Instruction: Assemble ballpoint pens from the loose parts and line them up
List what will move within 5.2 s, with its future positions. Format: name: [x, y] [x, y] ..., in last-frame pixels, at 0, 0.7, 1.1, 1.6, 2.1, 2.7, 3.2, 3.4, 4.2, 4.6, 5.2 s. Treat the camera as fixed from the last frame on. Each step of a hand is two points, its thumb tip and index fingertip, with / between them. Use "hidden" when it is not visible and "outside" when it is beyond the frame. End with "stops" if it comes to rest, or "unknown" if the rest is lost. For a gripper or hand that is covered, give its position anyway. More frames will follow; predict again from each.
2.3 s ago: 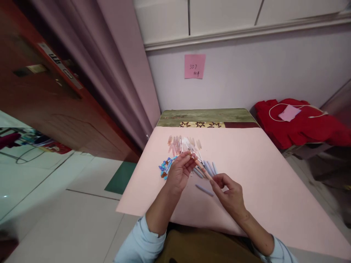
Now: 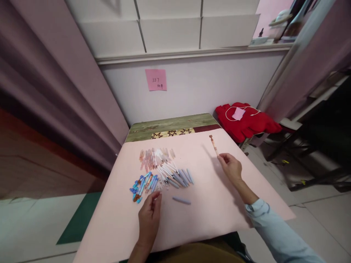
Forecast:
peach pen with brown topper: [214, 145] [217, 146] [216, 147] [216, 148] [217, 149] [219, 152] stops
peach pen barrel: hidden hidden hidden hidden hidden hidden hidden hidden hidden [148, 191] [143, 200]
left hand: [162, 198]/[160, 194] [159, 200]/[159, 197] [160, 200]/[159, 197] [160, 200]/[159, 197] [160, 201]/[160, 198] [160, 193]/[161, 191] [156, 196]/[161, 193] [156, 196]/[160, 194] [138, 200]/[139, 198] [150, 198]/[149, 196] [140, 207]/[140, 206]
right hand: [219, 157]/[220, 158] [222, 153]/[222, 154] [222, 154]/[222, 154] [221, 155]/[221, 155] [224, 158]/[219, 160] [201, 179]/[198, 180] [188, 200]/[188, 196] [191, 192]/[189, 191] [187, 182]/[187, 181] stops

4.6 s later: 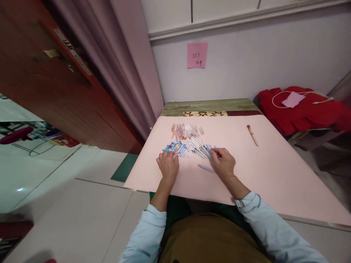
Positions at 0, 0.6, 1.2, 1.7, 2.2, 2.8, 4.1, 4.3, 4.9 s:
peach pen barrel: [176, 151] [172, 155] [202, 156] [200, 158] [182, 153] [178, 153] stops
left hand: [177, 156]/[176, 155] [170, 159]/[169, 159] [201, 161]/[200, 163] [202, 161]/[200, 161] [183, 153]/[181, 146] [177, 154]/[177, 146] [175, 151]/[176, 151] [175, 151]/[176, 151] [177, 152]/[178, 151]
right hand: [213, 151]/[212, 151] [212, 152]/[210, 151] [207, 155]/[205, 149] [208, 156]/[205, 154] [209, 155]/[207, 155] [201, 154]/[200, 153] [192, 156]/[190, 156] stops

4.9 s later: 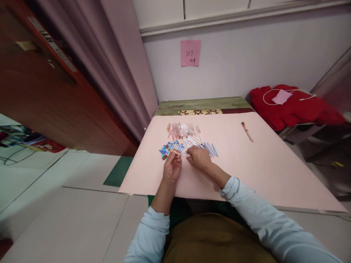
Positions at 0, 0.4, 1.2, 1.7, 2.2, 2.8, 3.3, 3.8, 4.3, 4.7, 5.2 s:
peach pen barrel: [175, 152] [178, 153] [176, 153] [177, 153] [178, 155] [180, 156] [178, 155] [175, 155] [176, 155] [181, 155] [181, 158]
left hand: [175, 152]/[175, 151] [176, 154]/[179, 151] [173, 154]/[175, 151] [174, 153]/[175, 152] [175, 154]/[176, 152] [179, 155]/[181, 154] [177, 155]/[177, 155] [174, 155]/[175, 153] [175, 153]/[178, 150] [180, 152]/[186, 150] [181, 156]/[184, 155]
right hand: [189, 156]/[188, 154] [189, 157]/[190, 157] [188, 158]/[190, 158] [188, 157]/[187, 154] [183, 159]/[184, 159] [185, 159]/[185, 159] [188, 155]/[188, 158] [200, 153]/[199, 155] [200, 155]/[198, 155] [193, 152]/[193, 155] [194, 152]/[194, 155]

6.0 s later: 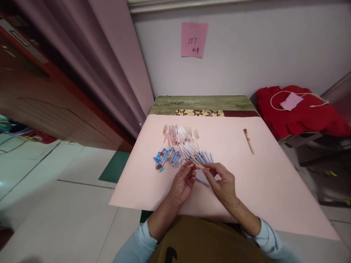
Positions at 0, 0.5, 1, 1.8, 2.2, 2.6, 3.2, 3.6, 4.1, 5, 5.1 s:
peach pen barrel: [200, 167] [198, 180] [194, 172] [171, 167] [169, 167] [171, 167] [171, 168] [169, 166] [170, 168] [173, 167] [173, 167]
left hand: [191, 167]/[192, 162] [193, 175]/[193, 177] [189, 170]/[192, 170] [169, 166]/[169, 166] [167, 167]/[168, 165] [168, 166]/[169, 165] [169, 167]/[169, 165] [168, 167]/[168, 165] [168, 167]/[169, 166] [171, 167]/[171, 165] [171, 168]/[171, 165]
right hand: [206, 171]/[204, 166] [204, 180]/[203, 177] [197, 176]/[194, 172] [197, 168]/[196, 169] [197, 169]/[197, 170] [191, 163]/[193, 164] [192, 164]/[195, 166] [192, 165]/[194, 166] [181, 170]/[182, 167] [180, 171]/[177, 168] [178, 172]/[175, 169]

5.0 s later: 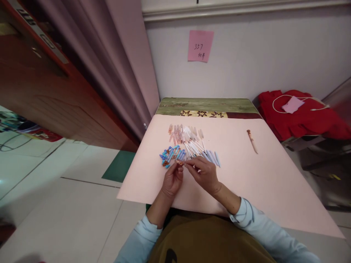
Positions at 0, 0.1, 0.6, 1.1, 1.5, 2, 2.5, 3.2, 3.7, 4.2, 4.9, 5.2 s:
peach pen barrel: [179, 163] [180, 163] [182, 164] [193, 149] [195, 152] [194, 152] [186, 149] [187, 151] [190, 151] stops
left hand: [177, 163]/[178, 161] [178, 164]/[178, 161] [180, 164]/[181, 162] [192, 150]/[192, 150] [193, 151]/[193, 150] [194, 152]/[193, 152] [183, 149]/[185, 148] [186, 149]/[187, 150] [189, 151]/[190, 151] stops
right hand: [188, 164]/[185, 163] [186, 165]/[183, 164] [187, 165]/[185, 164] [199, 152]/[198, 152] [197, 153]/[198, 153] [194, 156]/[197, 156] [207, 162]/[207, 163] [201, 166]/[201, 167] [196, 152]/[196, 150] [192, 153]/[190, 151] stops

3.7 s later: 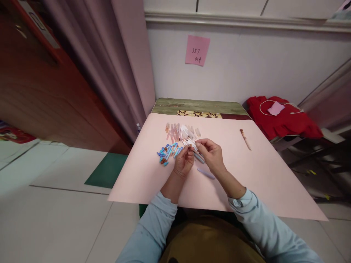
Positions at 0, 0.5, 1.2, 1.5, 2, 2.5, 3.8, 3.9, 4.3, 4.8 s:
pale blue pen barrel: [206, 174] [206, 174] [206, 174] [206, 174] [206, 174] [206, 173] hidden hidden hidden [207, 165]
right hand: [198, 144]/[197, 144] [193, 146]/[191, 145] [194, 147]/[191, 145] [195, 146]/[192, 145] [209, 158]/[207, 157] [209, 175]/[209, 172] [200, 154]/[202, 154] [199, 153]/[201, 153] [199, 152]/[200, 152] [206, 142]/[205, 141]

